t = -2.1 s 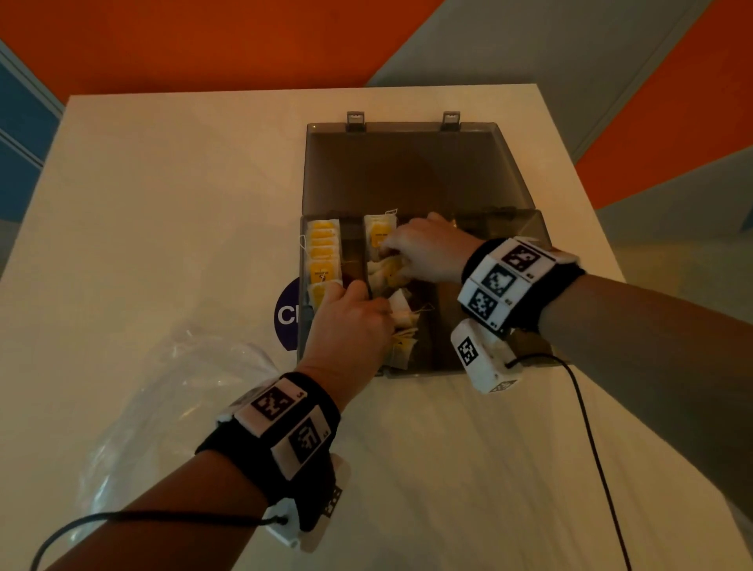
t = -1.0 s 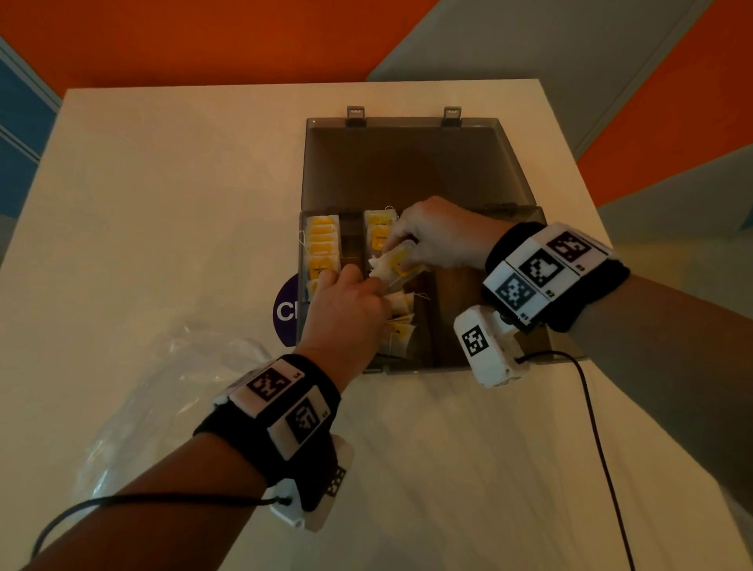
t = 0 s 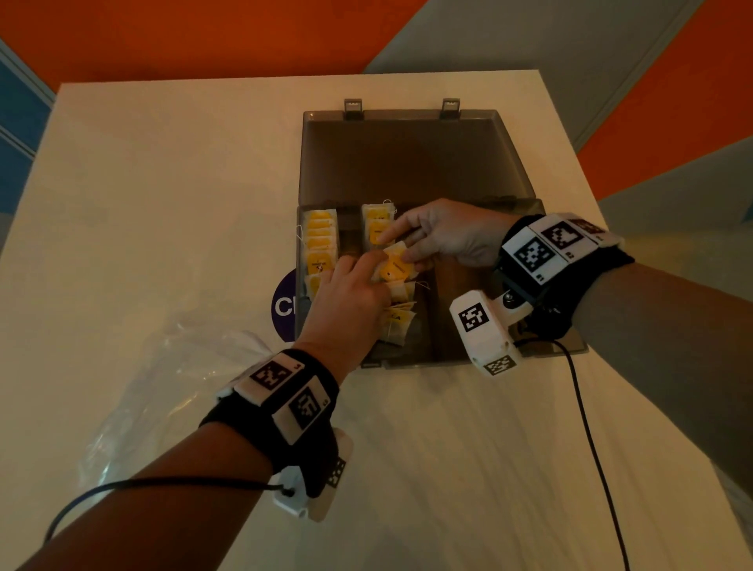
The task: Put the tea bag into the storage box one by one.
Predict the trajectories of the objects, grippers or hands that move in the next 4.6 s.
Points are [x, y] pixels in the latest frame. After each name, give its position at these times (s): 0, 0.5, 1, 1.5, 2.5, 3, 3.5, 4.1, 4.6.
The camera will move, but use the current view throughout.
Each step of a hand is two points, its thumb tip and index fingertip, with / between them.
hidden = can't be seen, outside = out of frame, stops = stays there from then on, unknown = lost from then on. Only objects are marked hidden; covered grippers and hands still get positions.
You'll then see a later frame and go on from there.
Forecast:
tea bag with yellow tag: [394, 265] [397, 260] [389, 240] [389, 247] [395, 232] [394, 244] [385, 241] [392, 242] [392, 242]
left hand: [384, 327]/[381, 313] [383, 332]/[384, 317] [388, 301]/[386, 297] [389, 287]/[385, 282] [381, 229]/[376, 218] [392, 256]/[388, 248] [380, 241]/[374, 205] [377, 295]/[398, 281] [394, 291]/[395, 281]
right hand: [401, 259]/[380, 248] [386, 245]/[380, 236] [395, 239]/[388, 217] [387, 217]/[382, 226] [402, 248]/[410, 213] [409, 236]/[410, 208] [387, 224]/[375, 211] [401, 308]/[390, 280] [418, 326]/[417, 293]

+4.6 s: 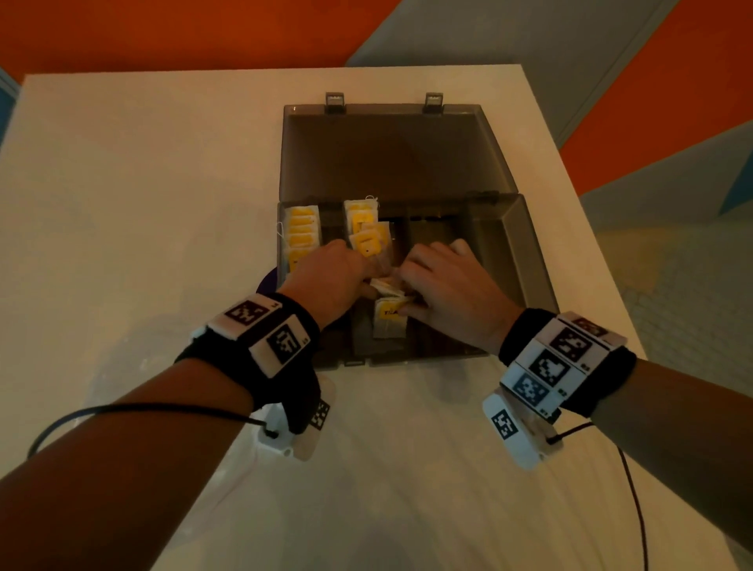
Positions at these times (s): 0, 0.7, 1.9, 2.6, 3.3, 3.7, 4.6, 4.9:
tea bag with yellow tag: hidden hidden hidden [380, 288] [398, 283] [425, 247] [387, 266] [384, 267]
left hand: [377, 288]/[378, 278] [367, 255]/[349, 226] [284, 344]/[282, 314] [369, 284]/[366, 238] [369, 270]/[375, 257] [369, 267]/[368, 252] [370, 245]/[374, 243] [370, 258]/[374, 255]
right hand: [401, 323]/[400, 290] [392, 310]/[403, 301] [294, 289]/[295, 290] [384, 274]/[372, 254] [394, 269]/[391, 254] [423, 231]/[416, 224] [384, 260]/[380, 255] [378, 268]/[359, 249]

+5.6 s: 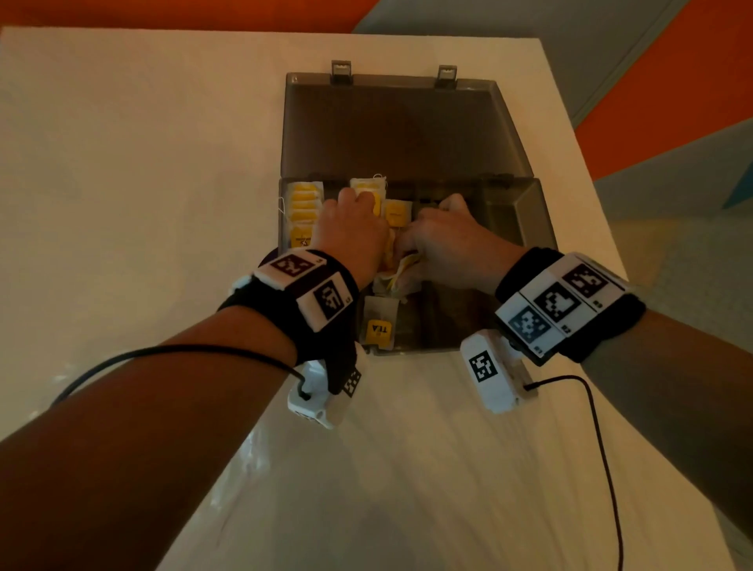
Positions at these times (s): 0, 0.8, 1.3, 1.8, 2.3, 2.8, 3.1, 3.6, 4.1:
tea bag with yellow tag: [398, 214] [398, 214] [398, 214] [410, 199] [423, 182] [371, 221] [369, 208] stops
tea bag with yellow tag: [393, 253] [381, 245] [373, 252] stops
tea bag with yellow tag: [398, 283] [398, 283] [398, 283] [398, 283] [398, 283] [398, 283] [398, 283] [403, 252] [385, 282]
left hand: [388, 248]/[377, 226] [379, 234]/[352, 235] [379, 241]/[369, 224] [379, 241]/[368, 214] [366, 219]/[356, 204] [388, 238]/[353, 225] [377, 241]/[359, 224] [376, 233]/[357, 218] [374, 222]/[357, 213]
right hand: [390, 284]/[394, 274] [365, 234]/[360, 223] [404, 189]/[389, 190] [379, 219]/[396, 226] [424, 168]/[424, 158] [372, 236]/[366, 229] [386, 214]/[386, 204] [400, 233]/[400, 226] [384, 265]/[386, 260]

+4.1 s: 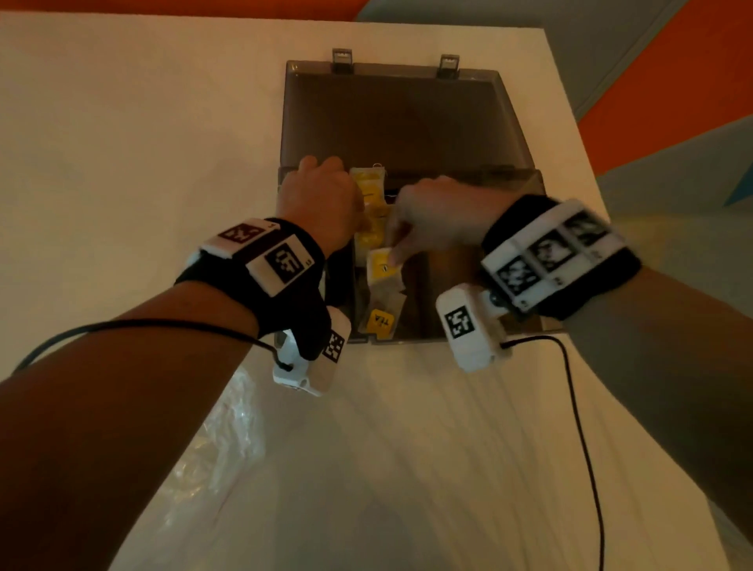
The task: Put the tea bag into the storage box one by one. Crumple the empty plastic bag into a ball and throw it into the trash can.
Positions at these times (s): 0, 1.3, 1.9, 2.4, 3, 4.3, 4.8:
clear plastic bag: [209, 453] [209, 453] [209, 453] [209, 453] [209, 453] [209, 453] [120, 489]
tea bag with yellow tag: [384, 270] hidden [377, 255] stops
tea bag with yellow tag: [382, 317] [381, 272] [379, 292] stops
left hand: [373, 212]/[356, 203] [388, 249]/[388, 232] [262, 197]/[242, 160] [215, 239]/[186, 197] [197, 270]/[172, 219] unknown
right hand: [383, 255]/[385, 250] [409, 245]/[398, 227] [377, 222]/[399, 208] [377, 128]/[370, 176] [380, 215]/[364, 197] [269, 446]/[208, 323] [227, 441]/[218, 428]

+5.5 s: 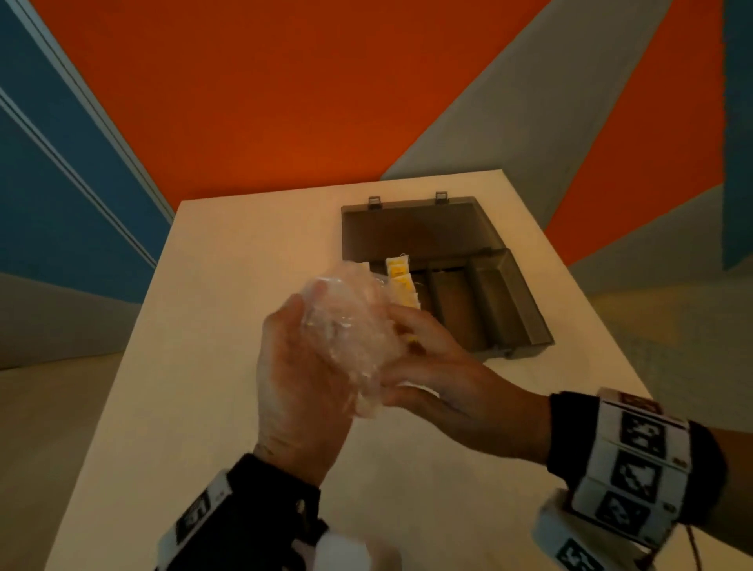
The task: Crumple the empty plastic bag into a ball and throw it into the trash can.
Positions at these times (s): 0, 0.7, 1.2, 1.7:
clear plastic bag: [351, 330] [445, 319] [390, 312] [476, 344]
left hand: [318, 289]/[373, 282] [425, 308]/[401, 261] [378, 257]/[372, 256] [440, 303]/[452, 299]
right hand: [372, 390]/[354, 386] [415, 339]/[421, 291] [401, 303]/[390, 285] [452, 316]/[488, 332]

